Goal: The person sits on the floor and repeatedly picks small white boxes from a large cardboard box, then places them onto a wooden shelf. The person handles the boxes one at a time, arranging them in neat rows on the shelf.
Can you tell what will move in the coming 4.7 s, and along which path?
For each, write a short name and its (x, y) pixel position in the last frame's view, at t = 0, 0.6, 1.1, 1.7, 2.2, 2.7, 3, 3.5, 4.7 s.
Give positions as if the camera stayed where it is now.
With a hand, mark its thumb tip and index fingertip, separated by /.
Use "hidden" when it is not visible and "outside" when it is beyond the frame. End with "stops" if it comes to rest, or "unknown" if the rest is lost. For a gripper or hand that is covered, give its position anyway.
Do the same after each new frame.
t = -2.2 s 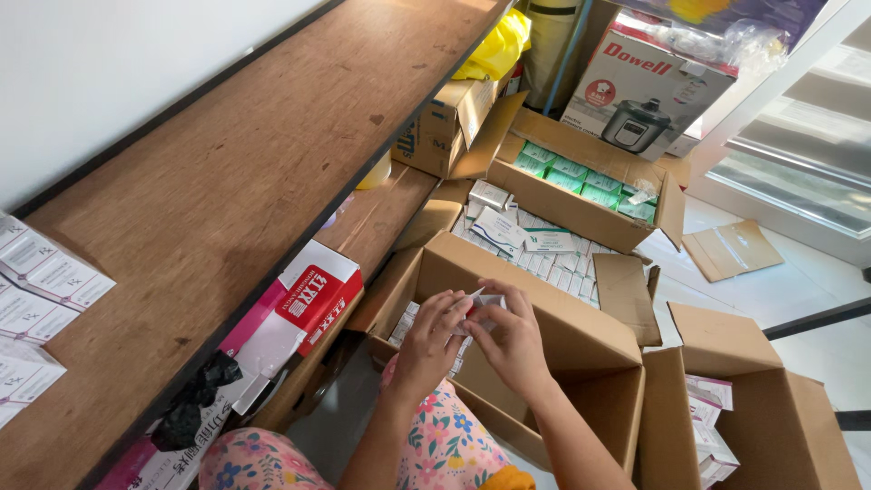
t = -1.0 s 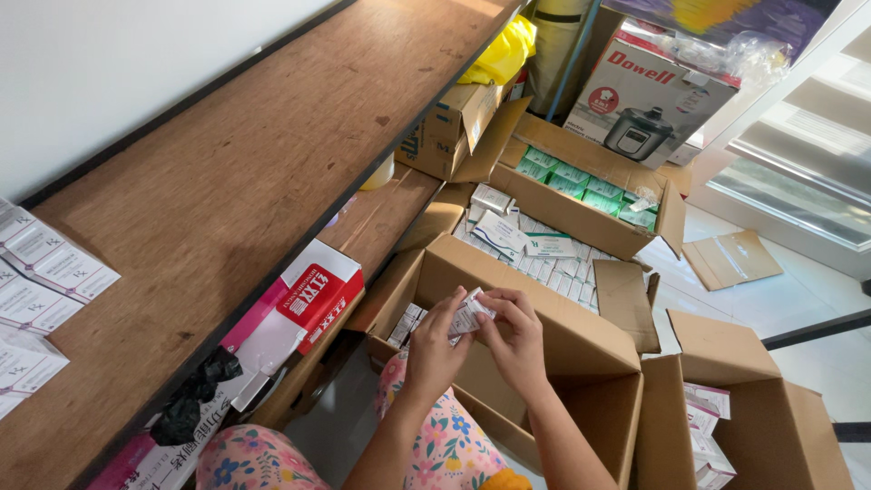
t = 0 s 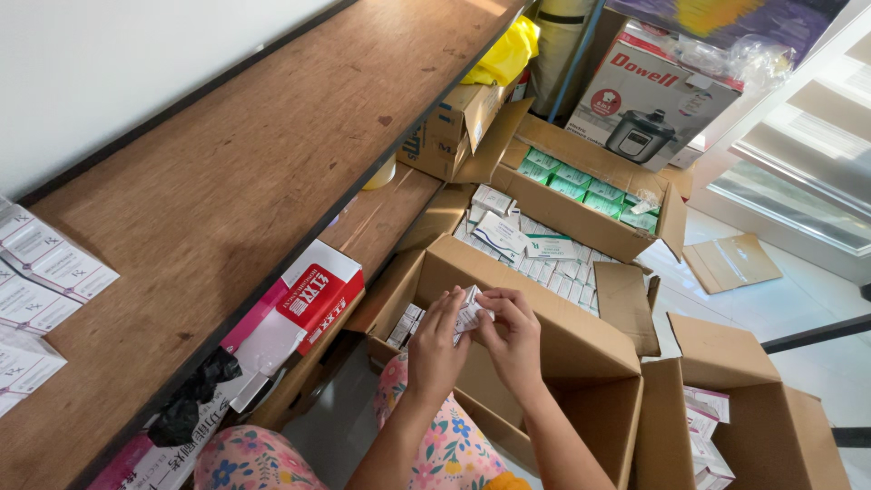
small white medicine box: (468, 313) (463, 306) (468, 304) (472, 286) (144, 283) (62, 304) (39, 312) hidden hidden
left hand: (467, 327)/(459, 289) (465, 321)/(450, 285) (481, 320)/(462, 280) (475, 304)/(464, 267) (134, 340)/(63, 289) (72, 374)/(7, 317) (326, 311)/(306, 263) (511, 349)/(511, 322) (537, 358)/(541, 321)
right hand: (482, 312)/(479, 302) (476, 316)/(476, 306) (488, 315)/(482, 300) (477, 309)/(482, 293) (199, 265)/(182, 258) (100, 296)/(58, 274) (324, 283)/(317, 257) (534, 396)/(532, 385) (561, 338)/(556, 326)

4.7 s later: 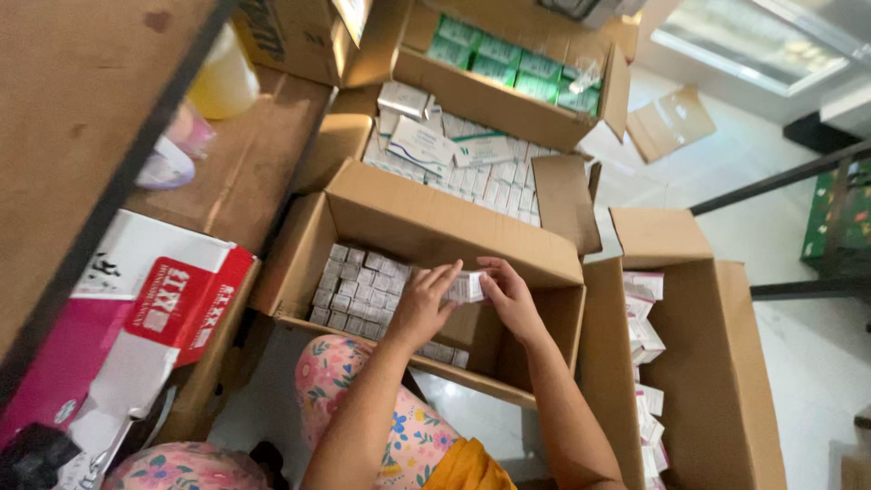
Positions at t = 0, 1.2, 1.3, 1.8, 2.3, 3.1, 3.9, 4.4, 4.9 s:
small white medicine box: (464, 287) (443, 298) (441, 298) (452, 297) (448, 291) (443, 304) (445, 304) (449, 301) (442, 297)
left hand: (459, 304)/(459, 262) (438, 316)/(439, 274) (439, 318)/(439, 276) (452, 322)/(442, 281) (444, 314)/(436, 283) (433, 315)/(441, 286) (435, 316)/(434, 295) (437, 314)/(432, 293) (443, 311)/(425, 274)
right hand: (484, 276)/(477, 262) (449, 312)/(453, 280) (456, 303)/(455, 271) (485, 308)/(476, 302) (463, 309)/(453, 284) (456, 321)/(455, 296) (464, 318)/(466, 303) (462, 315)/(469, 298) (451, 323)/(452, 285)

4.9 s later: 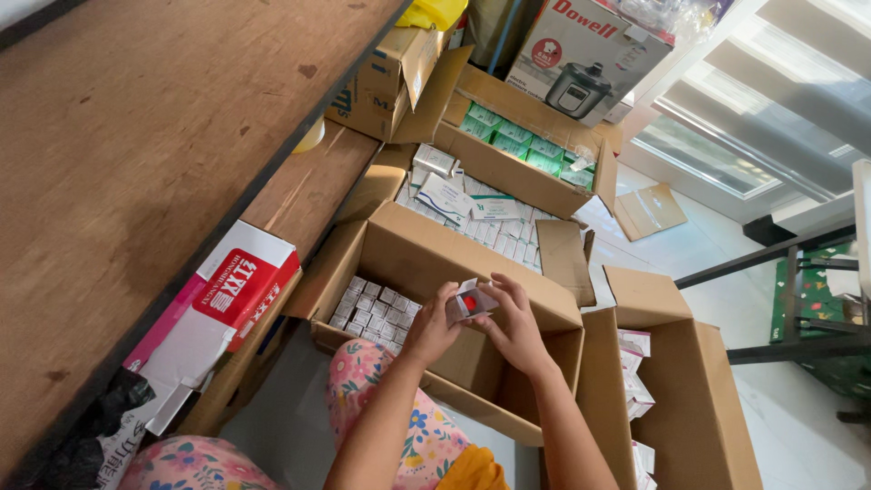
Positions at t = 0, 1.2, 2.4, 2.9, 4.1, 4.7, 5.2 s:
small white medicine box: (468, 304) (463, 307) outside outside stops
small white medicine box: hidden hidden hidden hidden (427, 323) (465, 298) (454, 304)
left hand: (465, 321)/(454, 286) (466, 319)/(456, 283) outside (331, 286)/(321, 237) (422, 290)/(414, 266) (453, 313)/(457, 279) (453, 319)/(453, 280)
right hand: (477, 320)/(481, 287) (471, 313)/(475, 300) outside (337, 242)/(337, 205) (422, 328)/(431, 309) (483, 297)/(476, 282) (458, 310)/(467, 293)

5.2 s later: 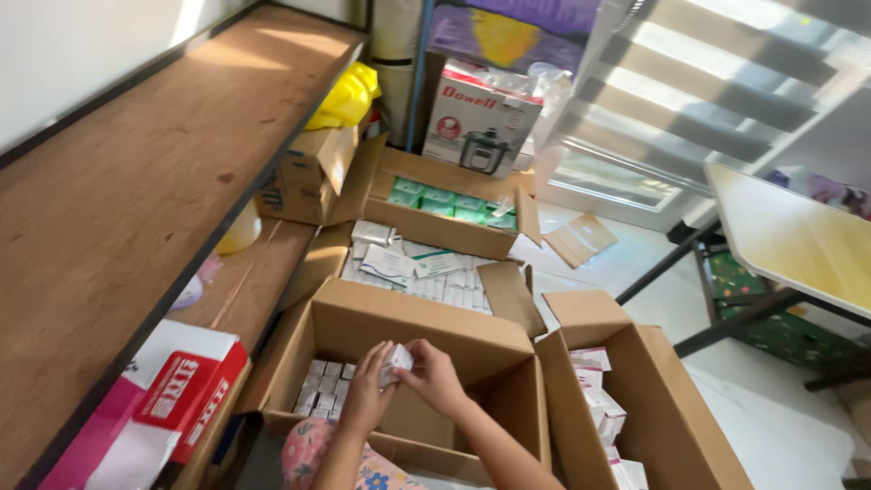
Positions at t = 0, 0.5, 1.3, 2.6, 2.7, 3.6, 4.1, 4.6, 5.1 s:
small white medicine box: (395, 365) (388, 359) (385, 353) (384, 365) (383, 363) (381, 371) (376, 367) outside hidden
left hand: (398, 380)/(390, 342) (387, 377)/(380, 344) (394, 376)/(371, 347) (390, 381)/(381, 348) (389, 381)/(380, 347) (393, 384)/(384, 354) (389, 377)/(361, 337) (94, 417)/outside unknown
right hand: (398, 369)/(405, 351) (416, 341)/(411, 327) (410, 349)/(407, 340) (409, 360)/(409, 346) (412, 359)/(412, 345) (395, 358)/(402, 340) (383, 377)/(381, 355) (102, 409)/(57, 379) outside

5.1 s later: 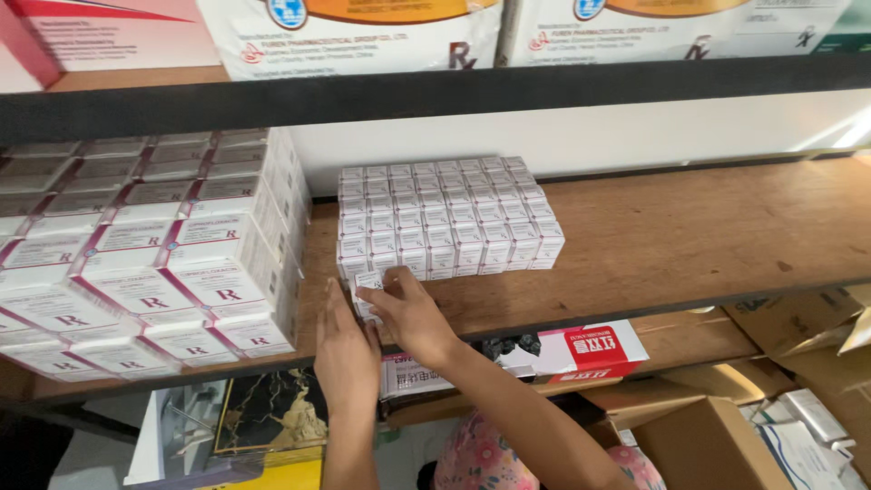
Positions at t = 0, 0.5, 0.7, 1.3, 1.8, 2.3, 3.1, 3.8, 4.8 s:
small white medicine box: (367, 295) (348, 283) stops
left hand: (368, 323)/(330, 279) (379, 325)/(328, 288) (543, 367)/(530, 313) outside/(700, 463) outside/(714, 467) outside outside outside outside
right hand: (378, 313)/(361, 297) (395, 328)/(387, 294) (547, 348)/(562, 331) outside outside outside outside outside outside

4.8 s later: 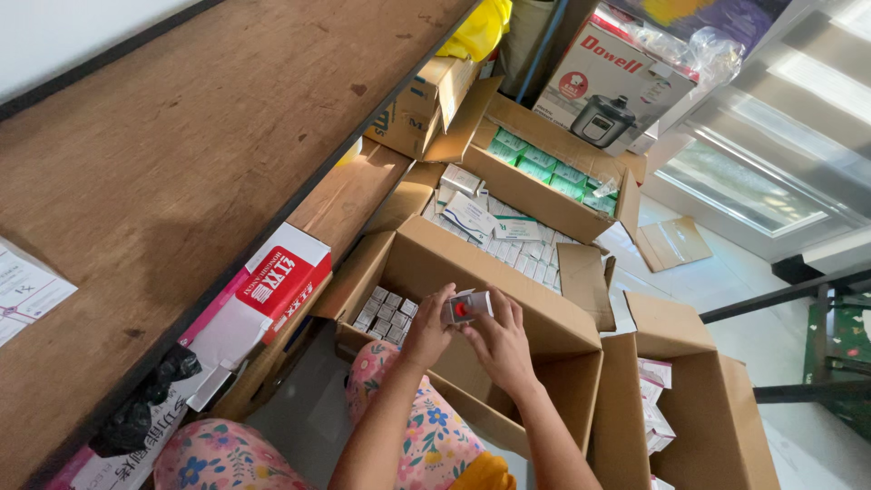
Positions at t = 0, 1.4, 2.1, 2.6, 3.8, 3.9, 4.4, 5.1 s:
small white medicine box: (465, 308) (434, 286) outside outside hidden hidden hidden hidden
small white medicine box: hidden hidden hidden hidden (437, 329) (447, 301) (469, 312) (464, 310)
left hand: (459, 324)/(453, 288) (430, 297)/(412, 261) outside (180, 357)/(130, 329) (435, 296)/(435, 275) (439, 304)/(443, 274) (451, 320)/(466, 293) (447, 325)/(459, 297)
right hand: (467, 328)/(471, 308) (425, 299)/(427, 273) outside (205, 330)/(183, 296) (431, 332)/(430, 318) (447, 320)/(446, 302) (482, 320)/(485, 301) (488, 313)/(485, 294)

